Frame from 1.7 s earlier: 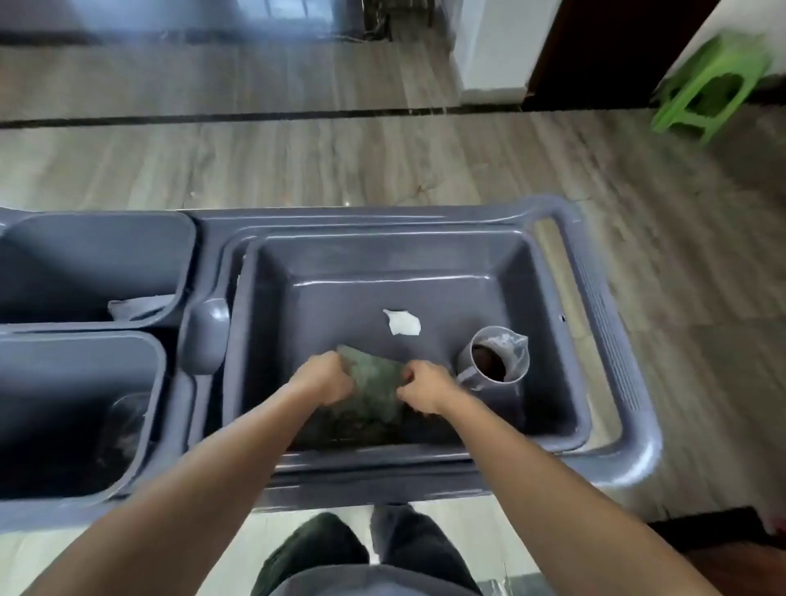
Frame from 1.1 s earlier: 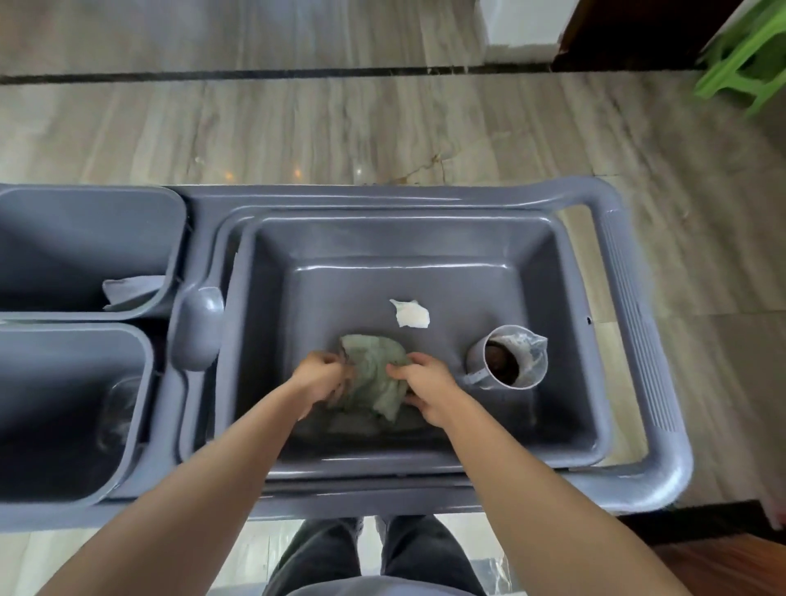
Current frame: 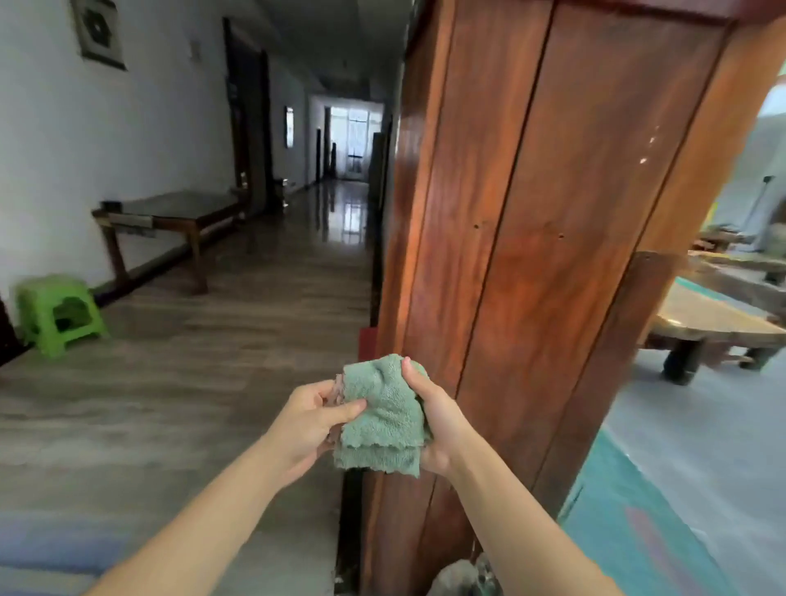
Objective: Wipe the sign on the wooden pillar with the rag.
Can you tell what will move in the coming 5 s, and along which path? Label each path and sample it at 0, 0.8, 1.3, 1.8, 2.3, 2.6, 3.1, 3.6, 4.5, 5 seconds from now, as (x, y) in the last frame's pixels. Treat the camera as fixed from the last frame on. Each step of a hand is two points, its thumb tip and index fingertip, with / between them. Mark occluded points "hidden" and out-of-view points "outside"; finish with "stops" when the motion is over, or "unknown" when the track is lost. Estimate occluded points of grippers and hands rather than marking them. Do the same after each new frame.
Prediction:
green cleaning rag: (382, 414) (608, 130) (585, 77) (609, 59) (580, 44) outside outside outside outside outside
left hand: (366, 408)/(374, 396) (610, 114)/(605, 106) (585, 49)/(586, 35) (609, 12)/(610, 19) outside outside outside outside outside outside
right hand: (398, 360)/(365, 382) (626, 104)/(613, 104) (614, 31)/(604, 41) (618, 32)/outside (580, 27)/outside outside outside outside outside outside

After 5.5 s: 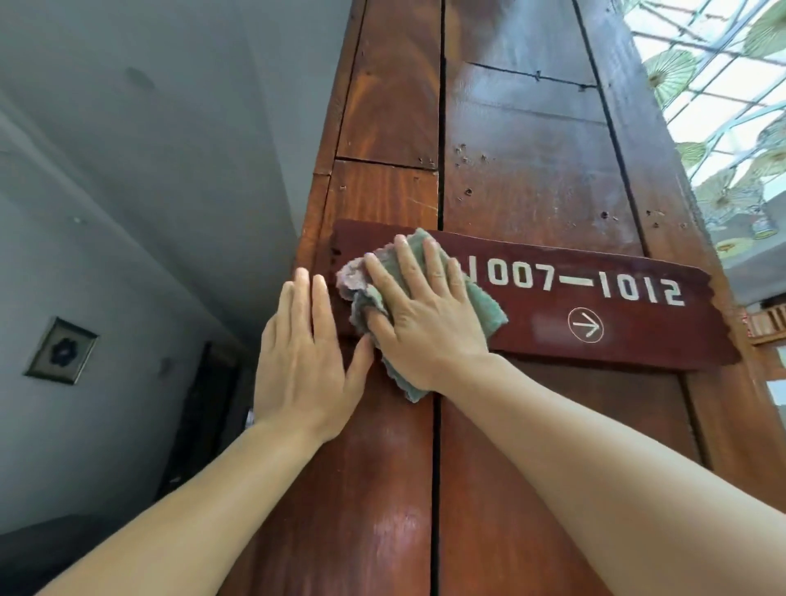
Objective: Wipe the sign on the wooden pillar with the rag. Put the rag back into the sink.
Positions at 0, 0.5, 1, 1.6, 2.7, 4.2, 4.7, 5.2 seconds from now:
green cleaning rag: (418, 307) (560, 336) (390, 286) (609, 305) (541, 320) (677, 392) outside hidden
left hand: (365, 332)/(312, 280) (353, 351)/(316, 304) (359, 359)/(311, 304) (356, 359)/(312, 316) (369, 359)/(306, 329) (377, 372)/(300, 325) outside unknown
right hand: (369, 303)/(369, 251) (522, 310)/(554, 278) (336, 273)/(362, 224) (571, 268)/(605, 251) (494, 329)/(496, 272) (692, 363)/(699, 358) outside unknown

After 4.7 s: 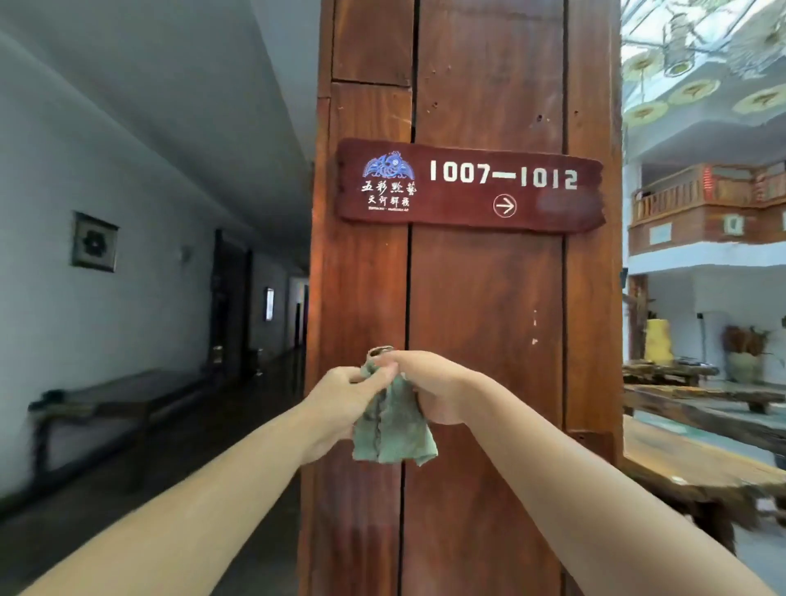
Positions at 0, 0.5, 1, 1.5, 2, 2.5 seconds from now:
green cleaning rag: (391, 415) outside outside hidden hidden hidden
left hand: (397, 367)/(398, 386) outside outside unknown
right hand: (373, 369)/(365, 382) outside outside unknown

